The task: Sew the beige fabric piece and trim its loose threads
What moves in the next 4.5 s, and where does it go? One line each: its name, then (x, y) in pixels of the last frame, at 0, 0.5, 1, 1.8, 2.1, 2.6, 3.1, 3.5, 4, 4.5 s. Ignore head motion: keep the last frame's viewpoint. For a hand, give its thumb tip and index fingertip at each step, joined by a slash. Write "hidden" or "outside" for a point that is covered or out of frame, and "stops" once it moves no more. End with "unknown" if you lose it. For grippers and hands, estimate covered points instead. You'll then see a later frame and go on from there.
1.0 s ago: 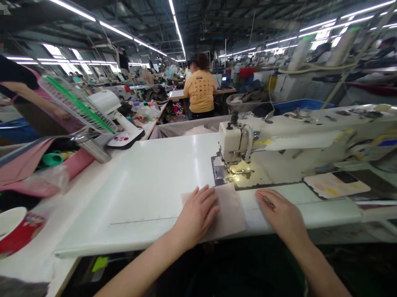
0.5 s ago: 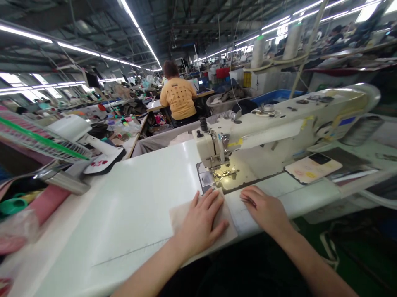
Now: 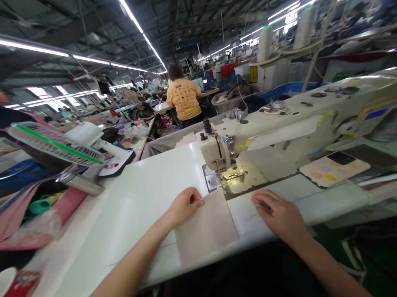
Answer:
beige fabric piece: (205, 226) (220, 243) (216, 250) (214, 246) (213, 249) (213, 248) (211, 240) (213, 240) (208, 225) hidden
pink thread snips: (264, 206) (243, 203) (233, 207) (230, 209) (235, 206) (235, 206) (238, 205) (236, 204) (250, 196) (250, 194)
left hand: (202, 203)/(197, 203) (215, 209)/(212, 205) (215, 202)/(215, 202) (213, 201)/(214, 201) (217, 205)/(219, 205) (218, 206)/(220, 206) (211, 197)/(211, 199) (208, 197)/(207, 201) (200, 212)/(205, 208) (174, 159)/(171, 159)
right hand: (259, 202)/(254, 202) (229, 204)/(228, 208) (219, 208)/(220, 208) (221, 209)/(220, 202) (226, 206)/(226, 208) (226, 207)/(227, 210) (225, 208)/(229, 206) (224, 210)/(229, 211) (237, 196)/(237, 197) (239, 192)/(239, 194)

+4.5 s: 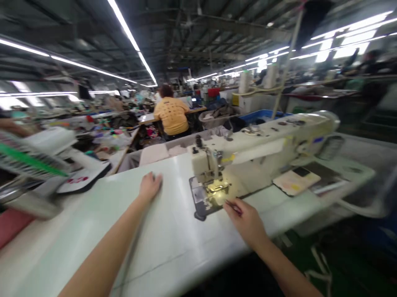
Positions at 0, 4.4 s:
pink thread snips: (235, 208) (261, 184)
left hand: (159, 172)/(157, 173) (234, 236)/(239, 214)
right hand: (225, 206)/(225, 208) outside

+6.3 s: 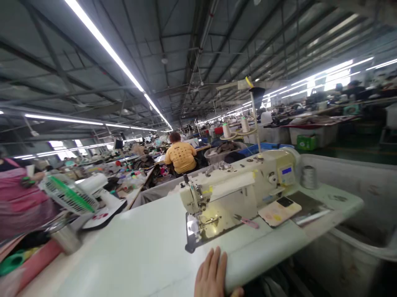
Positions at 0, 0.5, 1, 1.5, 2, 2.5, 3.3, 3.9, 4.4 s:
smartphone in cream case: (280, 210) (280, 210) (282, 200) (283, 200) (285, 208) (275, 215) stops
left hand: (228, 280)/(225, 254) (278, 224)/(273, 209) (279, 210)/(271, 200) (282, 212)/(270, 199) (284, 207)/(289, 209) (265, 206)/(282, 212) (265, 206)/(279, 211) (263, 206)/(276, 209) (265, 207)/(280, 212)

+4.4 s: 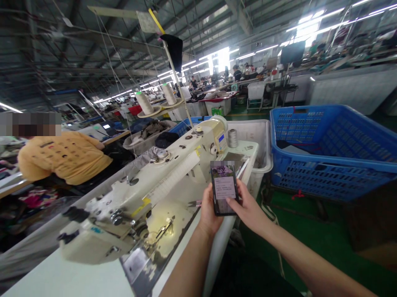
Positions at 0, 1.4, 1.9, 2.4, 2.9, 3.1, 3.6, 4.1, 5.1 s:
right hand: (228, 198)/(229, 180) (228, 203)/(228, 182) (228, 194)/(229, 184) (227, 190)/(229, 184) (234, 185)/(229, 183) (233, 185)/(228, 183) (233, 185)/(228, 182) (227, 200)/(228, 181) (229, 212)/(228, 180)

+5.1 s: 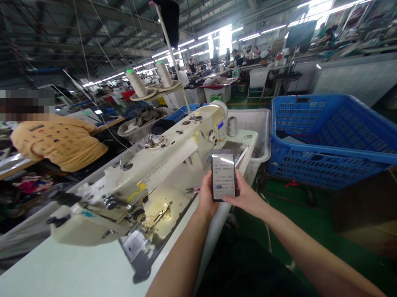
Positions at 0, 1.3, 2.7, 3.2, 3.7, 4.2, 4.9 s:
right hand: (224, 198)/(225, 168) (223, 195)/(225, 169) (234, 164)/(232, 160) (236, 165)/(232, 160) (234, 166)/(229, 163) (233, 170)/(230, 169) (232, 187)/(228, 168)

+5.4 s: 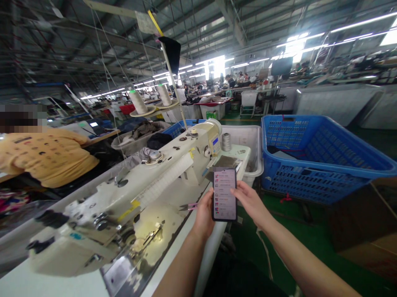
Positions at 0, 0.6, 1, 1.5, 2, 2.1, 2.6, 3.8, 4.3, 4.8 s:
right hand: (229, 189)/(227, 186) (235, 180)/(229, 188) (235, 180)/(228, 186) (225, 199)/(223, 184) (228, 201)/(224, 185) (228, 201)/(224, 185) (228, 201)/(224, 185) (228, 202)/(224, 186) (227, 208)/(222, 187) (229, 218)/(221, 188)

